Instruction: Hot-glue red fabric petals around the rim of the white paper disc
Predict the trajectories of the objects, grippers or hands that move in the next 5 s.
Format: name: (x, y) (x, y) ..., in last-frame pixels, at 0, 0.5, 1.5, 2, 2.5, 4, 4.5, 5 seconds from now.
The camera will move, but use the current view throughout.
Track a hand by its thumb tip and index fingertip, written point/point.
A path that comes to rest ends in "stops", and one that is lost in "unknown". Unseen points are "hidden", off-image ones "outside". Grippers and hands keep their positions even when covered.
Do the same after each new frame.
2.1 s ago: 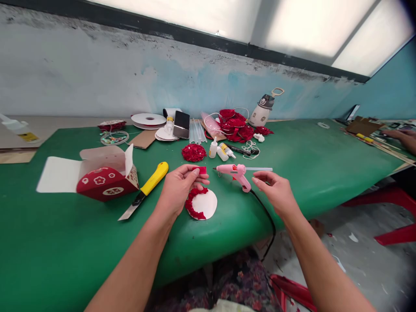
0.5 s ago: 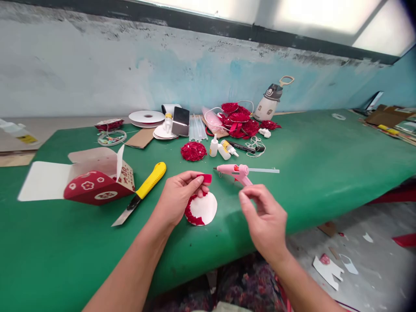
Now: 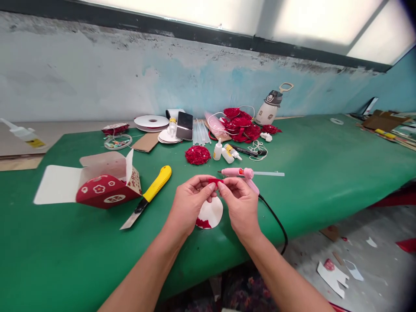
red fabric petal: (217, 182) (215, 190) (216, 223) (221, 241) (226, 243) (222, 235) (213, 211) (208, 187)
left hand: (217, 184)/(216, 182) (217, 192)/(213, 190) (218, 235)/(220, 227) (223, 247)/(234, 239) (226, 251)/(232, 253) (220, 236)/(223, 238) (212, 212)/(214, 214) (212, 188)/(209, 189)
right hand: (220, 185)/(222, 186) (219, 193)/(221, 193) (227, 234)/(217, 242) (235, 239)/(229, 253) (235, 246)/(231, 252) (227, 232)/(227, 242) (251, 226)/(247, 224) (248, 194)/(246, 181)

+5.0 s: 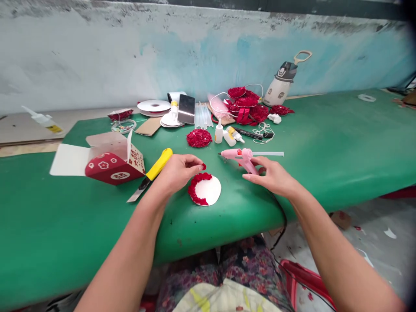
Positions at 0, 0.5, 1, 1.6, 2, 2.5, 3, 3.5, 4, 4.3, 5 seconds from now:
pink hot glue gun: (241, 155) (245, 152) (245, 160) (242, 162) (240, 162) (240, 162) (240, 163) (246, 167) stops
red fabric petal: (203, 166) (202, 168) (200, 163) (201, 164) (201, 164) (201, 165) (200, 164) (205, 174) (210, 185) stops
left hand: (207, 168)/(205, 169) (206, 169)/(204, 170) (202, 165)/(200, 165) (203, 167)/(202, 167) (203, 167)/(202, 167) (202, 166)/(202, 166) (201, 166)/(201, 167) (207, 173)/(206, 178) (208, 183)/(212, 188) (209, 182)/(213, 184) (209, 181)/(214, 184)
right hand: (246, 174)/(245, 162) (244, 164)/(242, 171) (243, 176)/(237, 182) (240, 178)/(237, 186) (239, 179)/(237, 186) (239, 179)/(239, 187) (239, 179)/(238, 186) (245, 181)/(259, 192) (240, 179)/(251, 189) stops

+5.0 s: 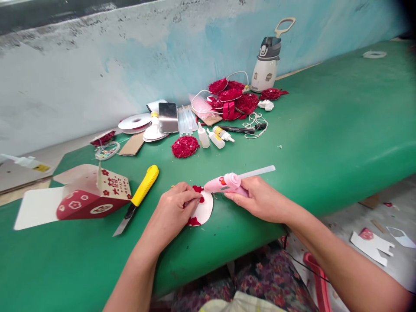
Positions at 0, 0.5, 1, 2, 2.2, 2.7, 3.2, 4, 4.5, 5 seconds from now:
pink hot glue gun: (224, 184) (225, 183) (226, 182) (225, 183) (225, 183) (229, 182) (230, 184) (230, 186) (225, 188) (228, 192)
red fabric petal: (202, 199) (202, 199) (202, 198) (202, 198) (201, 197) (204, 191) stops
left hand: (197, 198)/(205, 199) (199, 198)/(203, 200) (199, 197)/(204, 198) (198, 197)/(204, 199) (198, 197)/(204, 197) (200, 190)/(206, 189) (200, 187)/(205, 188) (198, 190)/(204, 189) (198, 189)/(203, 188) (197, 189)/(200, 191)
right hand: (228, 194)/(244, 202) (228, 194)/(239, 200) (229, 193)/(226, 194) (228, 195)/(226, 195) (228, 195)/(223, 193) (232, 194)/(227, 193) (234, 196)/(230, 196) (233, 198)/(238, 205) (229, 199)/(241, 207) (230, 202)/(230, 203)

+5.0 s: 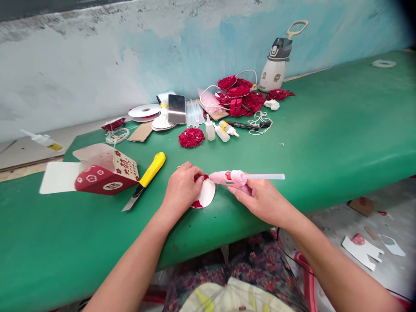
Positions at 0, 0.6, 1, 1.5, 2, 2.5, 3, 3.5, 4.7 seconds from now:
right hand: (232, 187)/(231, 189) (229, 189)/(231, 193) (229, 188)/(237, 198) (230, 188)/(234, 194) (228, 190)/(239, 199) (229, 190)/(239, 201) (230, 190)/(234, 197) (228, 190)/(242, 200) (228, 190)/(242, 193)

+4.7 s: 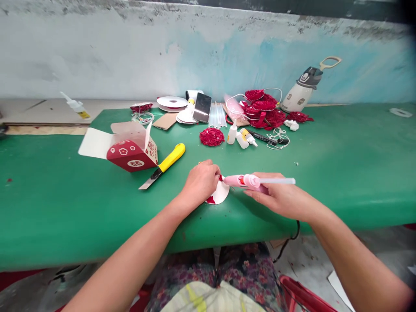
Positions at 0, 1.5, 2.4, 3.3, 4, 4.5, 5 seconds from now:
pink hot glue gun: (243, 182) (244, 186) (246, 188) (243, 187) (247, 187) (270, 191) (284, 201)
left hand: (215, 174)/(218, 178) (216, 175)/(220, 178) (212, 178)/(224, 168) (214, 180)/(227, 170) (213, 180)/(226, 168) (208, 180)/(222, 164) (207, 181)/(222, 163)
right hand: (248, 191)/(261, 196) (246, 195)/(251, 201) (247, 197)/(250, 202) (244, 197)/(249, 203) (248, 197)/(252, 203) (267, 201)/(261, 203) (285, 212)/(267, 208)

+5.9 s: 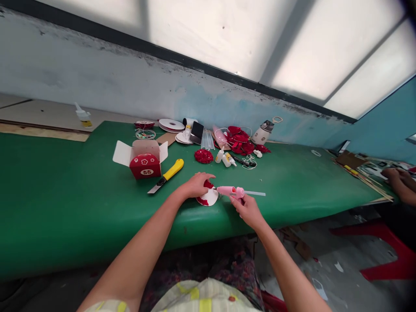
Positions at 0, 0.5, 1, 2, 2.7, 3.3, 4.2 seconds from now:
pink hot glue gun: (233, 192) (227, 193) (251, 188) (258, 190) (255, 201) (256, 202) (248, 197)
left hand: (204, 190)/(216, 179) (205, 193)/(216, 178) (215, 177)/(221, 180) (213, 182)/(207, 185) (214, 192)/(210, 204) (219, 194)/(216, 201) (205, 191)/(206, 198)
right hand: (231, 198)/(234, 205) (231, 199)/(243, 200) (253, 193)/(252, 203) (258, 195)/(256, 204) (257, 208)/(251, 215) (257, 209)/(251, 215) (249, 204)/(244, 211)

